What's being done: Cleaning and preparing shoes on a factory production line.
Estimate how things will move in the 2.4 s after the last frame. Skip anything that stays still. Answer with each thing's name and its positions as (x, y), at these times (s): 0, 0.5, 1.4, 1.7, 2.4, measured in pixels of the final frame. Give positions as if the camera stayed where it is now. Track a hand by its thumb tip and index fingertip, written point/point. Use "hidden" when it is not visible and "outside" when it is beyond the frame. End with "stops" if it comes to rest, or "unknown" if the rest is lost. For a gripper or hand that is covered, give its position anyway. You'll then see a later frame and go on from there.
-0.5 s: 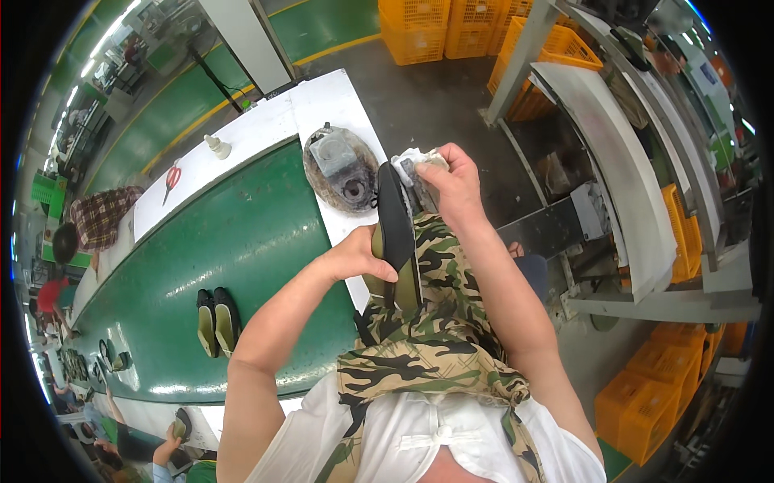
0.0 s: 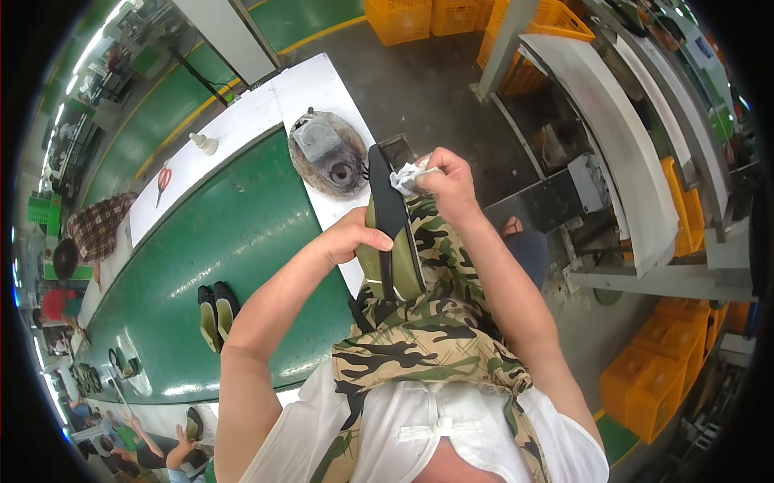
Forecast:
black and olive green shoe: (391, 223) (380, 211) (494, 93) outside outside
crumpled white cleaning cloth: (409, 179) (435, 230) (494, 191) (493, 203) (497, 200)
left hand: (390, 246)/(403, 222) (381, 221)/(388, 198) (499, 134)/(494, 89) outside unknown
right hand: (422, 178)/(431, 178) (443, 227)/(450, 224) (502, 194)/(502, 196) (499, 205)/(502, 209) (503, 201)/(507, 205)

